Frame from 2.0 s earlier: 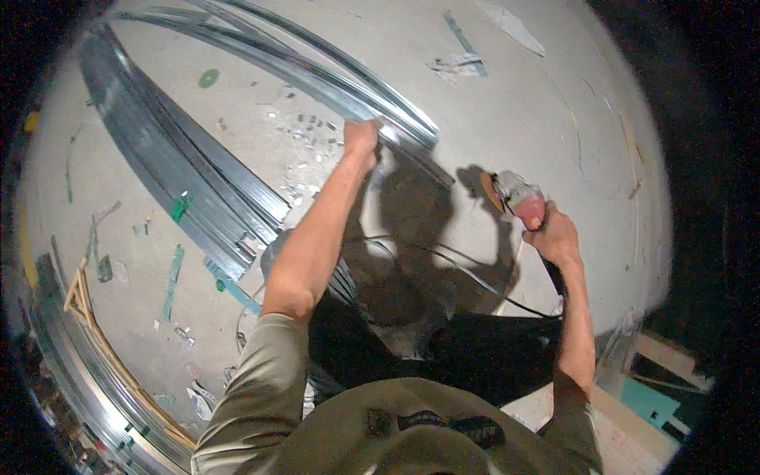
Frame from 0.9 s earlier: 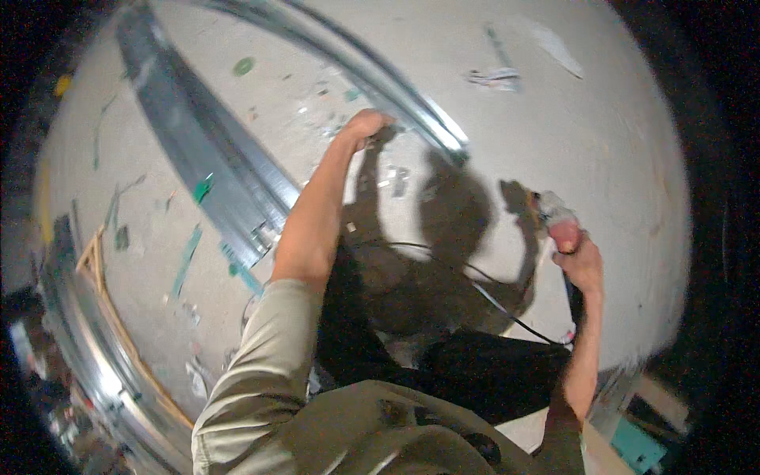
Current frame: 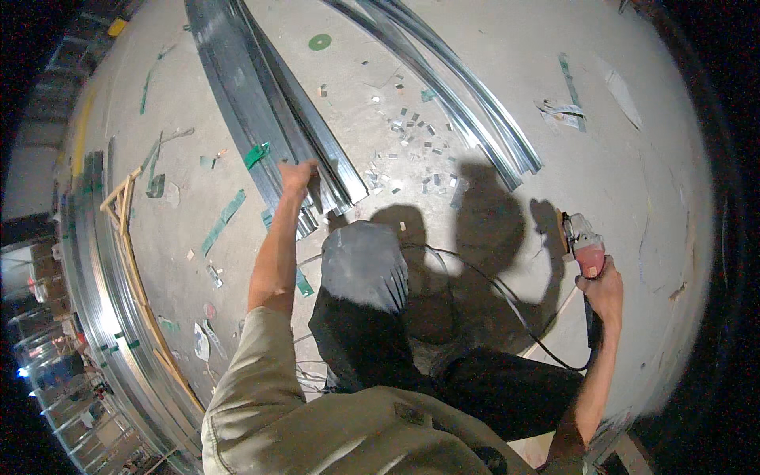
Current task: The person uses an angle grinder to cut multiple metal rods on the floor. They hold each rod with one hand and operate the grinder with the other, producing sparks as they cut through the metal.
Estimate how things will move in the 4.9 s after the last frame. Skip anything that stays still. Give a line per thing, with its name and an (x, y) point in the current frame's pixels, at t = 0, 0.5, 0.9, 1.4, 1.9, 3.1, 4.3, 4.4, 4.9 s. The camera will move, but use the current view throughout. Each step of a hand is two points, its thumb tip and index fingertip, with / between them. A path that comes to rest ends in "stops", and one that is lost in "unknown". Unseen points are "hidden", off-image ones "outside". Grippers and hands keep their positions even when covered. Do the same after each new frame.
long galvanized metal channel: (294, 101) (383, 77) (431, 86) (453, 94) stops
left hand: (312, 159)/(295, 161) (404, 83)/(415, 76) (470, 119)/(475, 122) (499, 124)/(496, 128) (501, 127)/(493, 132) (496, 130)/(490, 137) (496, 131)/(495, 139) (494, 125)/(496, 132) (495, 118)/(494, 128)

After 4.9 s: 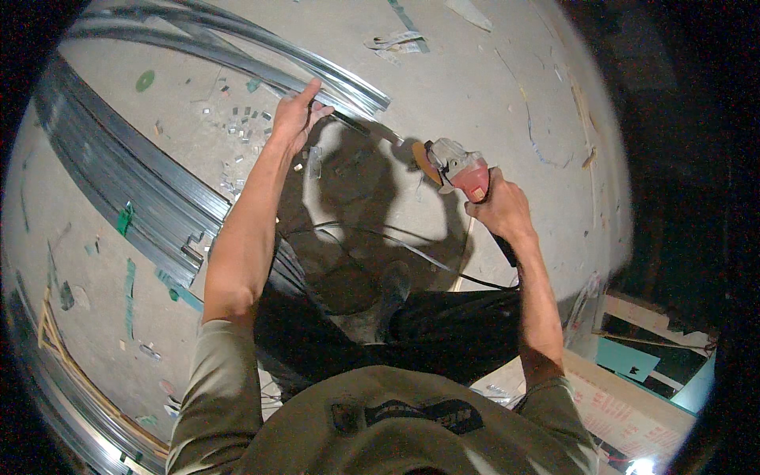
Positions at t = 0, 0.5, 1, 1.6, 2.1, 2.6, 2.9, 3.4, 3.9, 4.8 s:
red angle grinder: (467, 177) (466, 176) (466, 178) (464, 180) (463, 181) (463, 182) (465, 187) (472, 182) (458, 175) (444, 155)
long galvanized metal channel: (261, 71) (263, 73) (263, 74) (266, 73) (270, 72) (270, 72) (259, 77) (254, 53) stops
left hand: (316, 80)/(321, 89) (332, 84)/(330, 97) (335, 87)/(336, 94) (332, 84)/(335, 90) (341, 90)/(337, 94) (339, 92)/(336, 100) (319, 97)/(317, 104) (255, 125)/(242, 119) (211, 209)/(185, 212) (182, 255)/(168, 266)
right hand: (474, 207)/(491, 183) (473, 209)/(489, 184) (474, 207)/(489, 185) (470, 207)/(486, 185) (465, 205)/(485, 184) (473, 208)/(488, 187) (475, 217)/(489, 192) (476, 208)/(489, 184) (467, 202)/(474, 180) (443, 179)/(448, 165)

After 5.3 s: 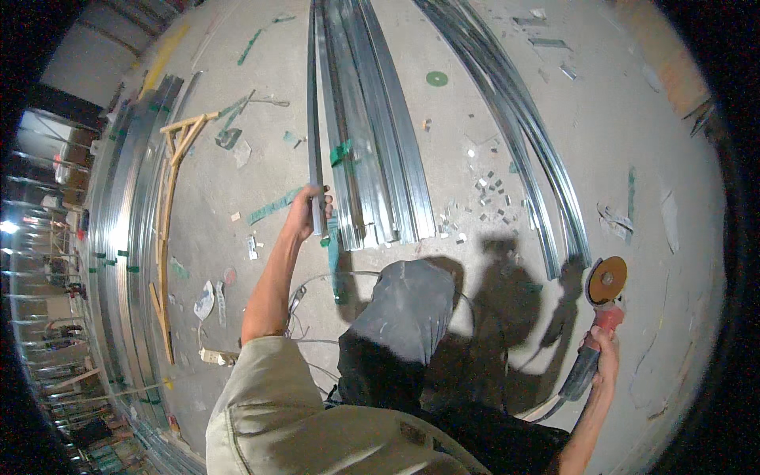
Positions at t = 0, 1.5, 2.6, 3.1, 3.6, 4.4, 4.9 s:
red angle grinder: (606, 318) (584, 348) (586, 343) (588, 338) (587, 337) (585, 339) (589, 347)
long galvanized metal channel: (313, 125) (509, 175) (508, 177) (505, 177) (502, 173) (505, 172) (503, 162)
left hand: (322, 185)/(331, 187) (542, 219)/(534, 222) (540, 220)/(532, 223) (539, 220)/(534, 226) (536, 218)/(532, 222) (538, 221)/(535, 226) (538, 200)/(540, 211)
right hand: (598, 327)/(597, 329) (575, 369)/(594, 358) (578, 364)/(598, 354) (584, 357)/(600, 350) (578, 361)/(600, 348) (581, 361)/(600, 351) (581, 368)/(601, 359)

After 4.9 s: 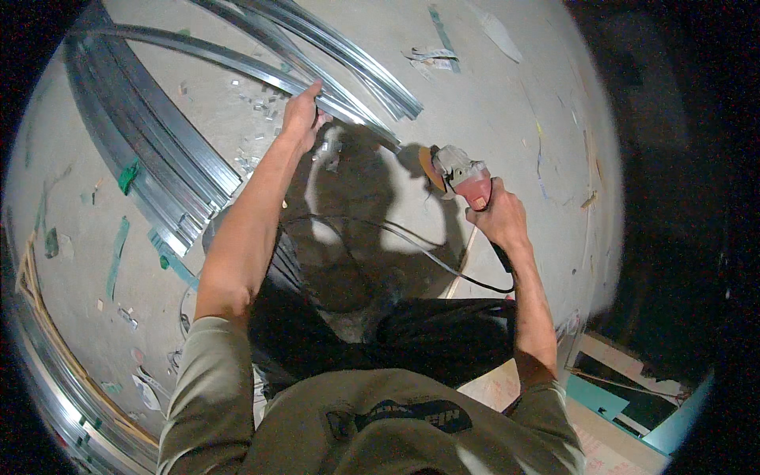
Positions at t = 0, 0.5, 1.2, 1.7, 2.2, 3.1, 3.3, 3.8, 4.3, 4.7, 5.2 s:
red angle grinder: (469, 186) (467, 185) (464, 185) (463, 186) (460, 187) (456, 189) (465, 194) (480, 182) (479, 174) (487, 185) (487, 168)
long galvanized metal channel: (259, 70) (273, 75) (272, 75) (271, 73) (272, 75) (273, 77) (271, 79) (208, 57) (243, 47) (270, 45) (270, 49)
left hand: (317, 81)/(328, 90) (342, 83)/(338, 100) (345, 81)/(341, 91) (343, 86)/(341, 96) (344, 84)/(339, 95) (344, 89)/(336, 106) (337, 92)/(331, 99) (267, 58)/(273, 66) (292, 66)/(297, 72) (318, 71)/(304, 66) (216, 144)/(200, 144)
right hand: (474, 212)/(491, 192) (472, 213)/(489, 192) (471, 211)/(487, 191) (468, 211)/(484, 192) (460, 210)/(482, 191) (466, 218)/(481, 192) (475, 222)/(490, 198) (484, 209)/(498, 189) (481, 203)/(494, 184) (488, 211)/(499, 195) (483, 190)/(488, 175)

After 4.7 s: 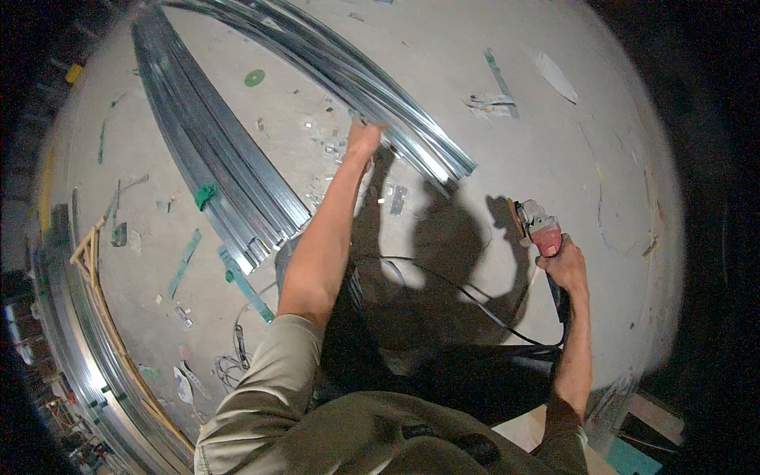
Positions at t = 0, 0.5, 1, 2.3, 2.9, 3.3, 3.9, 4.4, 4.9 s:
red angle grinder: (545, 235) (545, 218) (533, 216) (524, 243) (522, 240) (523, 237) (519, 233) (515, 228) (513, 225)
long galvanized metal channel: hidden (214, 166) (203, 165) (348, 110) (348, 112) (346, 110) (343, 115) stops
left hand: (383, 117)/(371, 112) (289, 178)/(274, 176) (265, 217)/(236, 212) (392, 121)/(391, 133) (394, 122)/(394, 134) (392, 124)/(392, 135) stops
right hand: (544, 262)/(557, 246) (540, 241)/(545, 225) (524, 238)/(530, 227) (521, 272)/(541, 248) (521, 269)/(542, 247) (524, 266)/(543, 245) (521, 261)/(540, 239) (517, 257)/(536, 235) (517, 253)/(535, 232)

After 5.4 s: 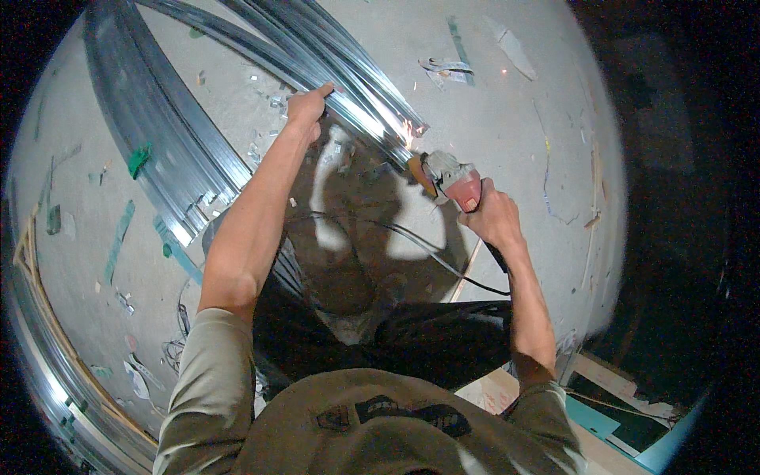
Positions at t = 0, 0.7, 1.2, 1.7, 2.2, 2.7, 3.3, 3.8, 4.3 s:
red angle grinder: (461, 188) (468, 191) (467, 191) (465, 194) (463, 195) (460, 197) (459, 197) (488, 195) (486, 183)
long galvanized metal channel: (287, 69) (292, 63) (290, 62) (291, 63) (294, 64) (295, 66) (292, 67) (244, 33) (256, 34)
left hand: (332, 80)/(335, 89) (347, 80)/(340, 92) (347, 80)/(341, 92) (350, 80)/(346, 81) (351, 81)/(347, 94) (355, 87)/(337, 94) (344, 86)/(334, 95) (299, 39)/(295, 41) (309, 64)/(308, 62)
right hand: (469, 215)/(485, 193) (472, 219)/(490, 198) (470, 219)/(487, 198) (467, 219)/(485, 200) (464, 218)/(483, 200) (461, 220)/(481, 201) (463, 221)/(481, 202) (489, 219)/(503, 203) (484, 206)/(495, 192)

